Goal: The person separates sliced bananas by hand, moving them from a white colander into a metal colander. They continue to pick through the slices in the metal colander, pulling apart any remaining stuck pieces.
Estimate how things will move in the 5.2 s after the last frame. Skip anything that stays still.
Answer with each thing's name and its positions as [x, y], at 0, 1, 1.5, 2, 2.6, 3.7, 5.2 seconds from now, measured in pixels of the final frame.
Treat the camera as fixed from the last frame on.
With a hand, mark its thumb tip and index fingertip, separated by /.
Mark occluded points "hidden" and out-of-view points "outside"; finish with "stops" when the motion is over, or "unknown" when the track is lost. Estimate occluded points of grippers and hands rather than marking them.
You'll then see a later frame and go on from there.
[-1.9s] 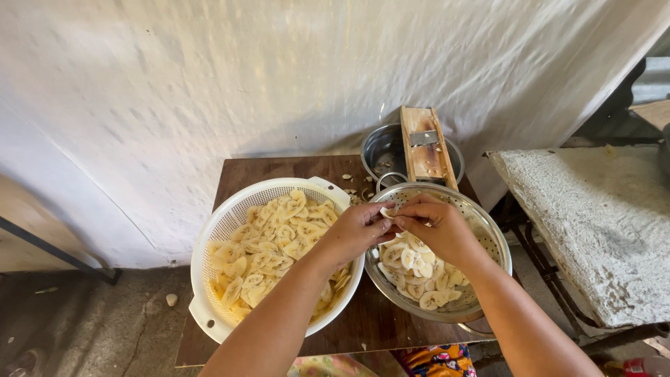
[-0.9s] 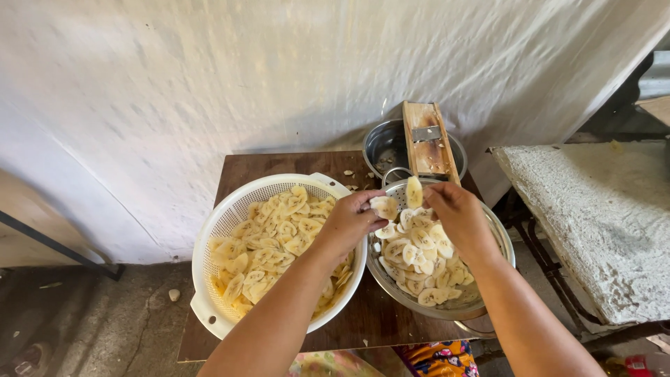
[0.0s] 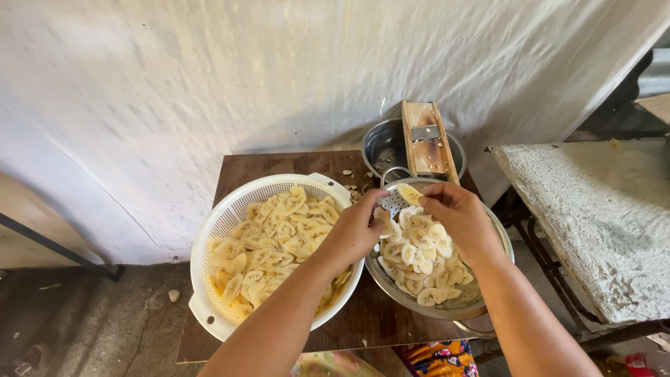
small stack of stuck banana slices: [383, 220] [396, 213] [399, 224] [416, 249] hidden hidden hidden
large clump of banana slices: hidden hidden hidden hidden [303, 280] [305, 281] [290, 213]
left hand: [380, 223]/[385, 196] [391, 216]/[392, 208] [399, 228]/[407, 216] [412, 243]/[414, 190] [289, 220]/[298, 206] [294, 318]/[297, 272] [293, 201]/[291, 198]
right hand: [422, 203]/[419, 197] [411, 216]/[409, 207] [450, 239]/[450, 228] [426, 251]/[427, 243] [463, 285]/[459, 269] [454, 286]/[453, 275] [403, 258]/[395, 246]

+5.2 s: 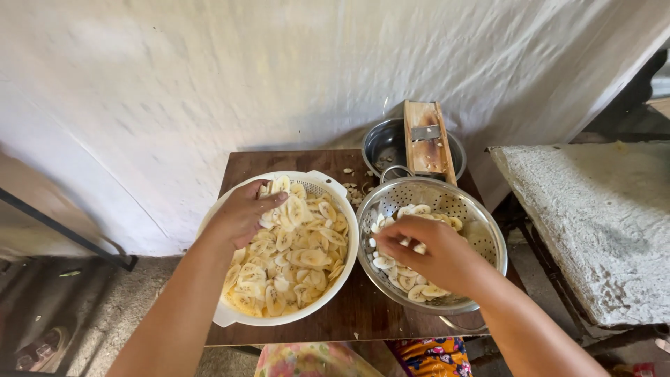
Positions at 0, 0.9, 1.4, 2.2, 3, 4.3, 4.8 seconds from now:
large clump of banana slices: [284, 206] [292, 197] [305, 206] [304, 205] [301, 196] [368, 192] [361, 196]
left hand: [286, 195]/[286, 192] [295, 188]/[295, 181] [299, 199]/[303, 184] [290, 180]/[312, 191] [301, 208]/[300, 180] [369, 207]/[366, 175] [367, 220]/[361, 183]
right hand: [386, 251]/[380, 239] [358, 207]/[360, 200] [340, 204]/[336, 198] [321, 205]/[314, 192] [351, 206]/[354, 208] [406, 224]/[409, 215] [375, 210]/[374, 190]

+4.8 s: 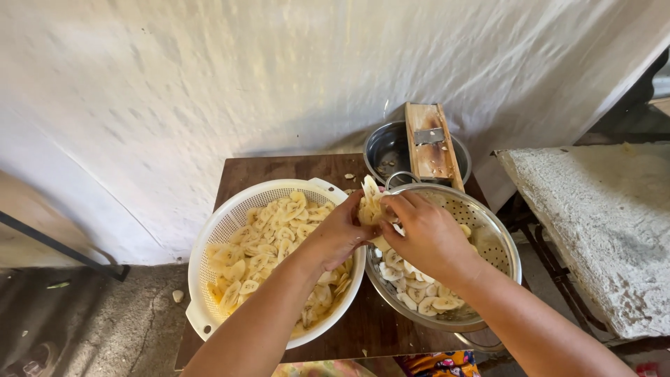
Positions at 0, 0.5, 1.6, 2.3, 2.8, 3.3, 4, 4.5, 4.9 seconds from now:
large clump of banana slices: [371, 207] [370, 214] [363, 199] [368, 201] [365, 200] [361, 200] [377, 216] [374, 218] [379, 220]
left hand: [378, 233]/[369, 192] [372, 232]/[372, 195] [364, 214]/[363, 180] [365, 207]/[368, 183] [358, 193]/[366, 182] [361, 199]/[353, 187] [374, 212]/[364, 200] [370, 204]/[376, 197] [381, 217]/[378, 198]
right hand: [388, 224]/[387, 202] [426, 208]/[422, 195] [400, 257]/[404, 251] [378, 237]/[385, 218] [401, 258]/[403, 252] [368, 225]/[378, 213] [405, 225]/[409, 207] [398, 232]/[400, 224] [411, 234]/[411, 211]

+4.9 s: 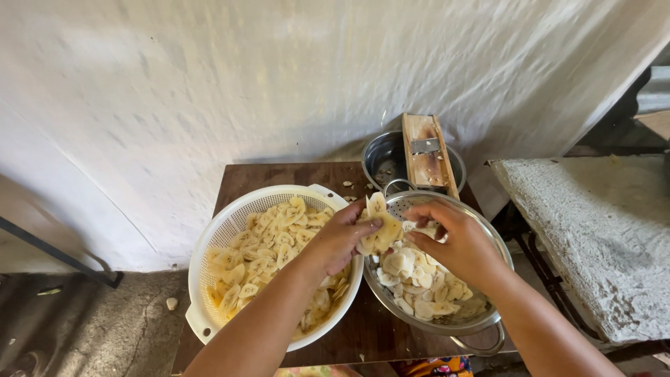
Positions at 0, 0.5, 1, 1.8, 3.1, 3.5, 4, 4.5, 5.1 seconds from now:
large clump of banana slices: [378, 225] [374, 224] [374, 217] [374, 219] [371, 218] [366, 216] [372, 222] [387, 246] [378, 230]
left hand: [380, 222]/[377, 204] [371, 216]/[361, 206] [375, 225]/[369, 200] [382, 242]/[370, 205] [370, 211]/[361, 200] [370, 214]/[370, 201] [367, 217]/[379, 200] [392, 238]/[404, 231] [390, 230]/[388, 222]
right hand: [409, 239]/[409, 217] [403, 240]/[399, 218] [436, 270]/[428, 264] [396, 239]/[394, 229] [387, 232]/[397, 223] [407, 252]/[413, 243] [465, 278]/[462, 272] [407, 231]/[407, 216] [409, 215]/[411, 208]

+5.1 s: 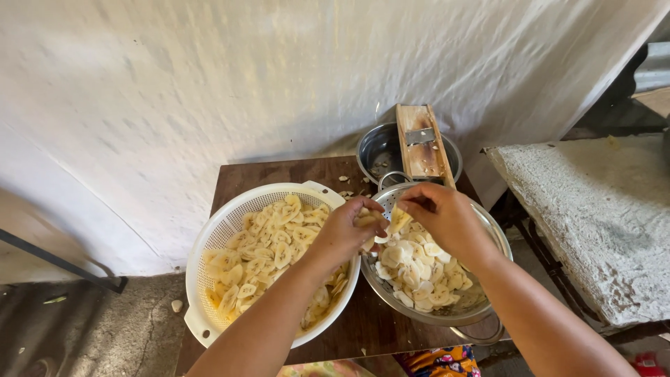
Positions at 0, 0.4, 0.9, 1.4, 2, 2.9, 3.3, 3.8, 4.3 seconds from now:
large clump of banana slices: [373, 224] [368, 220] [368, 217] [372, 219] [379, 228] [373, 239] [376, 244] [382, 243] [379, 232]
left hand: [384, 224]/[383, 216] [387, 223]/[385, 210] [386, 223]/[381, 204] [377, 223]/[376, 204] [388, 232]/[388, 215] [369, 231]/[385, 213] [366, 245]/[388, 219] [373, 252]/[394, 217] [368, 241]/[386, 207]
right hand: [403, 208]/[404, 200] [385, 219]/[380, 206] [393, 221]/[387, 201] [406, 214]/[403, 196] [421, 239]/[415, 221] [399, 258]/[377, 236] [390, 265]/[380, 242] [399, 238]/[389, 221] [423, 233]/[416, 218]

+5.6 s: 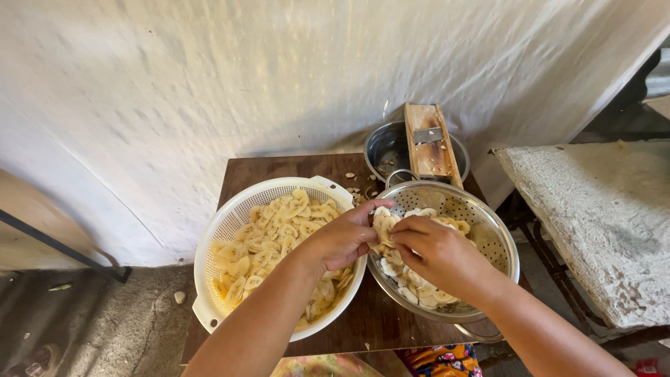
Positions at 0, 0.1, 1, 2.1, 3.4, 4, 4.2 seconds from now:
large clump of banana slices: [384, 227] [386, 227] [384, 226] [378, 218] [382, 217] [381, 216] [379, 212]
oval banana slice: hidden hidden hidden hidden [394, 206] [415, 199] [432, 249]
left hand: [381, 239]/[394, 204] [380, 241]/[394, 205] [380, 243]/[391, 204] [372, 226]/[384, 194] [379, 231]/[389, 193] [380, 229]/[386, 193] [377, 222]/[385, 187]
right hand: [399, 252]/[395, 241] [405, 241]/[401, 231] [395, 249]/[390, 231] [396, 236]/[387, 220] [407, 206]/[404, 203] [434, 199]/[428, 199] [448, 238]/[444, 234]

